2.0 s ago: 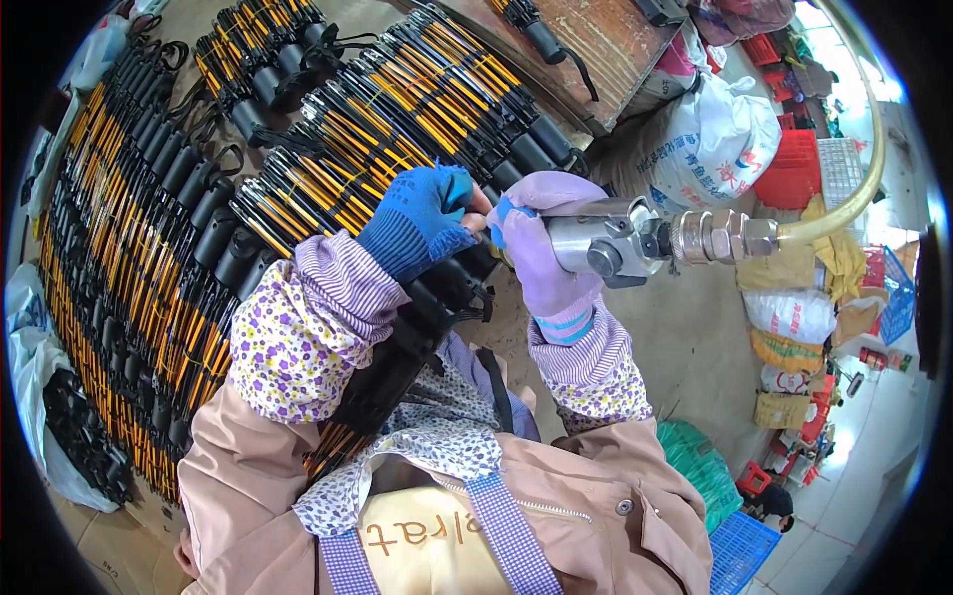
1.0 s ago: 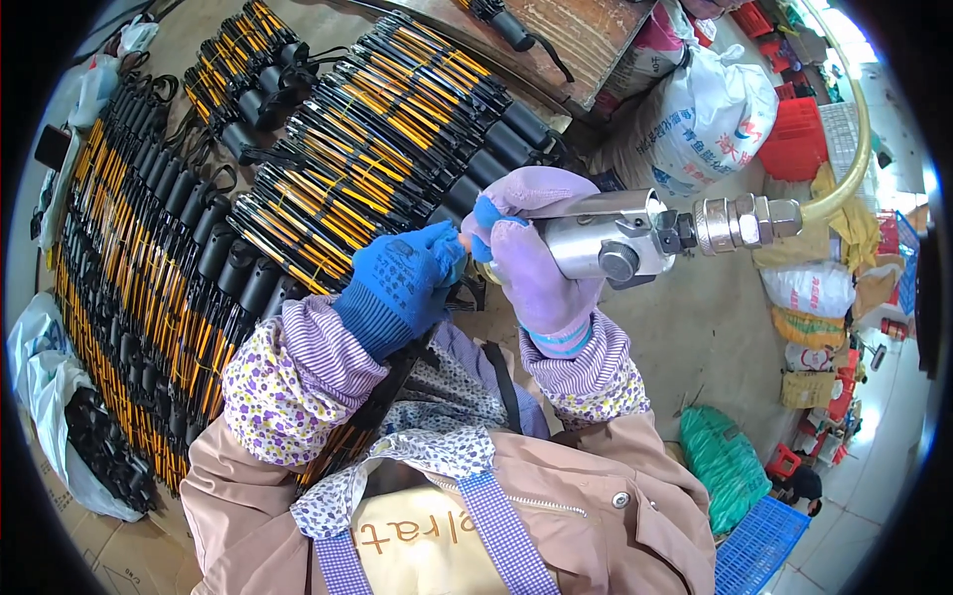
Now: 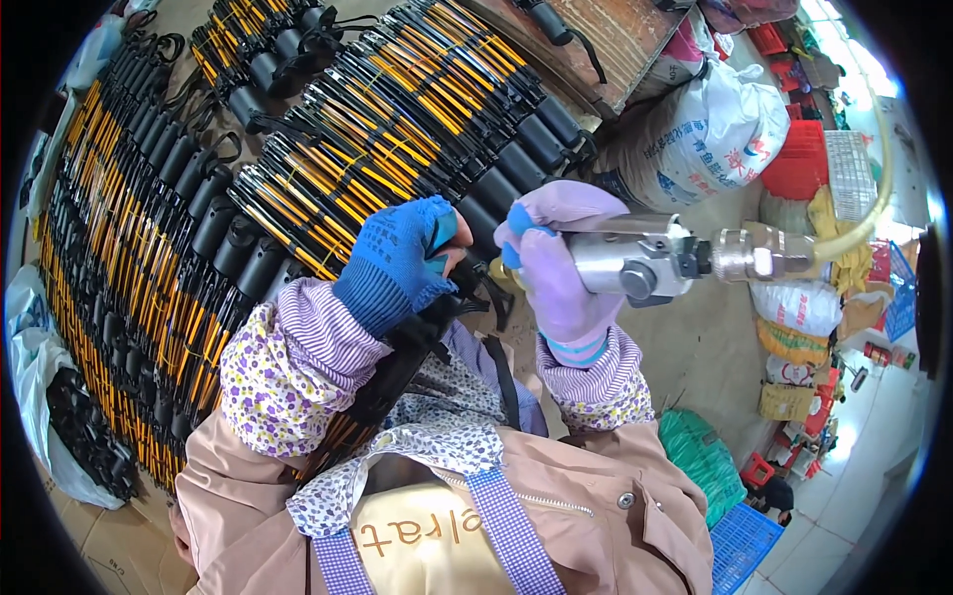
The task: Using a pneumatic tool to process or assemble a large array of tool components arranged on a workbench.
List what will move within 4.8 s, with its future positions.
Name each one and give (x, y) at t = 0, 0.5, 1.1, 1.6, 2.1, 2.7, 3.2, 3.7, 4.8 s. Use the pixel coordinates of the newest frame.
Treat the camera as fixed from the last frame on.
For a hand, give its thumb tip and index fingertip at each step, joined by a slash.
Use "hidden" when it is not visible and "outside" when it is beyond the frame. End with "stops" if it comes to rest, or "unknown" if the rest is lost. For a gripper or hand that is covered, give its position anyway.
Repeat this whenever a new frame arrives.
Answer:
silver pneumatic tool with air hose: (625, 259) (629, 247) (604, 267) (585, 251) (567, 278) (612, 312) (578, 313) (549, 345) (583, 359)
right hand: (530, 235)/(537, 199) (539, 228)/(556, 184) (500, 242)/(512, 207) (494, 233)/(497, 199) (474, 275)/(474, 239) (495, 294)/(495, 259) (478, 293)/(479, 257) (444, 329)/(451, 298) (471, 329)/(470, 297)

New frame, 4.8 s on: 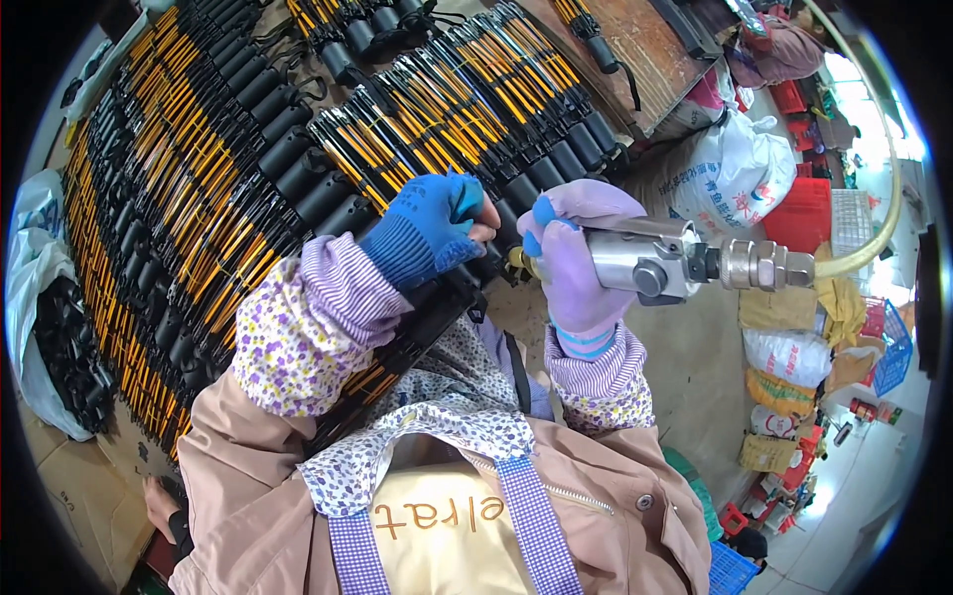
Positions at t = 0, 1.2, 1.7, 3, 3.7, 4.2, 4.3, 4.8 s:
silver pneumatic tool with air hose: (640, 260) (614, 270) (611, 270) (603, 285) (571, 297) (585, 278) (627, 278) (596, 317)
left hand: (475, 245)/(487, 233) (454, 286)/(476, 261) (452, 293)/(452, 275) (451, 268)/(464, 254) (448, 271)/(455, 255) (446, 267)/(449, 253) (434, 265)/(440, 251) (440, 327)/(447, 314)
right hand: (554, 229)/(557, 204) (527, 249)/(534, 218) (530, 246)/(535, 216) (514, 256)/(520, 227) (485, 270)/(483, 248) (494, 256)/(493, 231) (526, 255)/(526, 224) (504, 305)/(501, 274)

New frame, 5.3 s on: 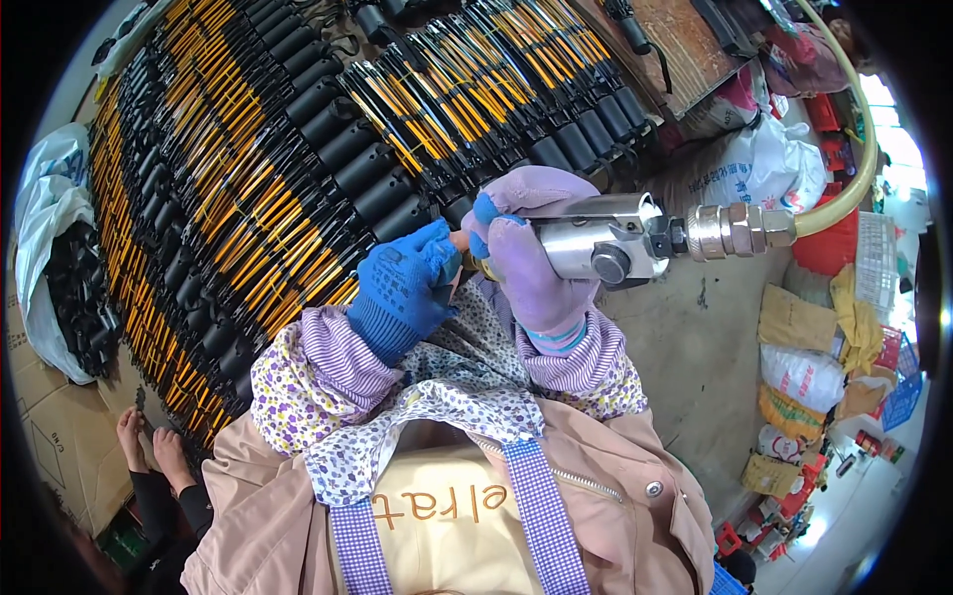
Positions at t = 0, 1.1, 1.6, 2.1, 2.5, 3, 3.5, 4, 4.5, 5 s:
silver pneumatic tool with air hose: (596, 245) (521, 262) (563, 222) (541, 185) (557, 180) (519, 172) (455, 194) (445, 175) (437, 177) (516, 132)
left hand: (453, 272)/(474, 245) (420, 295)/(427, 267) (395, 255)/(399, 245) (424, 239)/(425, 214) (437, 236)/(444, 178) (425, 243)/(428, 191) (397, 264)/(400, 238) (403, 270)/(406, 253) (407, 271)/(404, 252) (389, 245)/(382, 226)
right hand: (501, 228)/(494, 194) (441, 249)/(436, 230) (466, 210)/(463, 179) (453, 172)/(448, 147) (456, 174)/(448, 139) (427, 182)/(429, 146) (385, 199)/(375, 174) (380, 193)/(370, 166) (382, 200)/(373, 174) (411, 153)/(408, 120)

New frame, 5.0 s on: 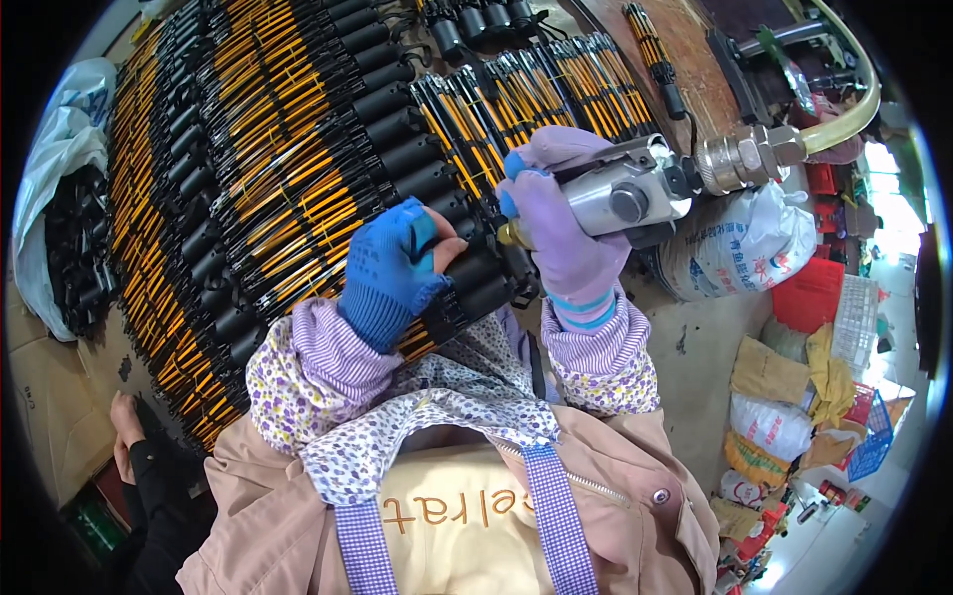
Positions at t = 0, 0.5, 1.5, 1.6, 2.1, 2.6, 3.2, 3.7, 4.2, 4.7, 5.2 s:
silver pneumatic tool with air hose: (618, 193) (603, 204) (598, 220) (595, 225) (558, 238) (579, 167) (514, 110) (449, 157) (511, 160) stops
left hand: (452, 260)/(450, 241) (470, 236)/(480, 199) (450, 257)/(450, 221) (444, 262)/(439, 230) (444, 264)/(429, 243) (436, 261)/(421, 245) (375, 159)/(369, 153) (263, 45)/(269, 55) (286, 49)/(277, 55) (188, 6)/(181, 11) (308, 26)/(309, 17)
right hand: (521, 186)/(528, 157) (514, 192)/(527, 159) (513, 198)/(521, 166) (508, 198)/(512, 169) (470, 210)/(473, 191) (478, 171)/(484, 145) (469, 181)/(478, 145) (448, 237)/(446, 176) (218, 397)/(182, 385) (279, 513)/(271, 525) outside

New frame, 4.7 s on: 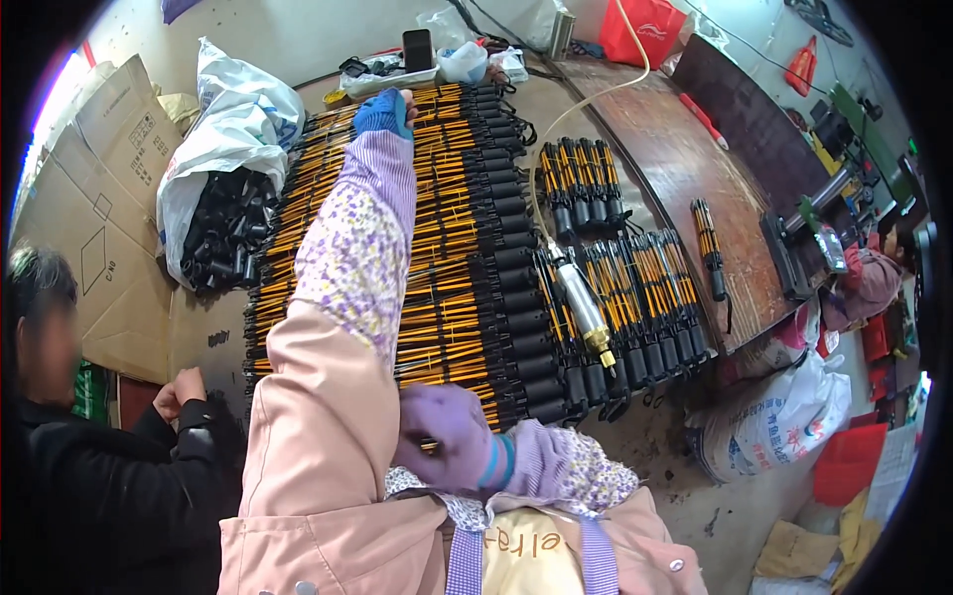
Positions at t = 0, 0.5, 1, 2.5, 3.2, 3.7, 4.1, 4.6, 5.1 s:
silver pneumatic tool with air hose: (579, 297) (579, 297) (579, 297) (576, 286) (575, 286) (583, 292) (579, 274) (691, 270) (653, 290)
left hand: (422, 130)/(415, 129) (486, 186)/(487, 181) (369, 149)/(371, 152) (201, 351)/(194, 350) (206, 345)/(201, 344) (217, 339)/(210, 339) (226, 299)/(223, 298) (521, 317)/(525, 310) (539, 333)/(541, 324)
right hand: (395, 424)/(393, 420) (370, 415)/(367, 412) (505, 326)/(503, 320) (577, 313)/(594, 281) (578, 313)/(596, 281) (582, 320)/(604, 286) (580, 301)/(594, 270) (655, 294)/(653, 238) (603, 296)/(607, 260)

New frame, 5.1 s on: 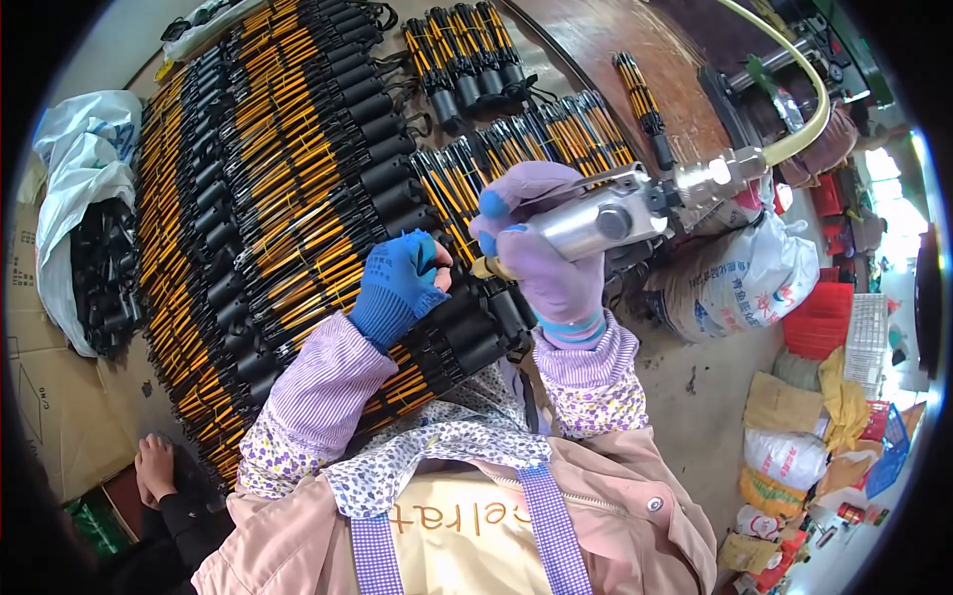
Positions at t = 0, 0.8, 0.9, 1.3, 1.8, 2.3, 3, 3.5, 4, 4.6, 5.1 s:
silver pneumatic tool with air hose: (596, 220) (515, 234) (505, 236) (508, 253) (494, 246) (532, 222) (506, 189) (477, 208) (476, 215) (503, 157) (482, 150)
left hand: (441, 278)/(440, 265) (438, 283)/(435, 268) (437, 283)/(435, 268) (423, 297)/(421, 278) (417, 297)/(414, 282) (418, 272)/(414, 264) (431, 254)/(425, 236) (405, 267)/(406, 251) (405, 264)/(403, 251) (413, 218)/(414, 199) (410, 220)/(417, 190)
right hand: (510, 238)/(505, 179) (442, 238)/(446, 206) (439, 242)/(440, 211) (438, 250)/(439, 224) (434, 246)/(431, 225) (438, 228)/(440, 200) (430, 197)/(431, 164) (411, 211)/(413, 183) (413, 219)/(411, 193) (429, 159)/(439, 128) (408, 161)/(414, 129)

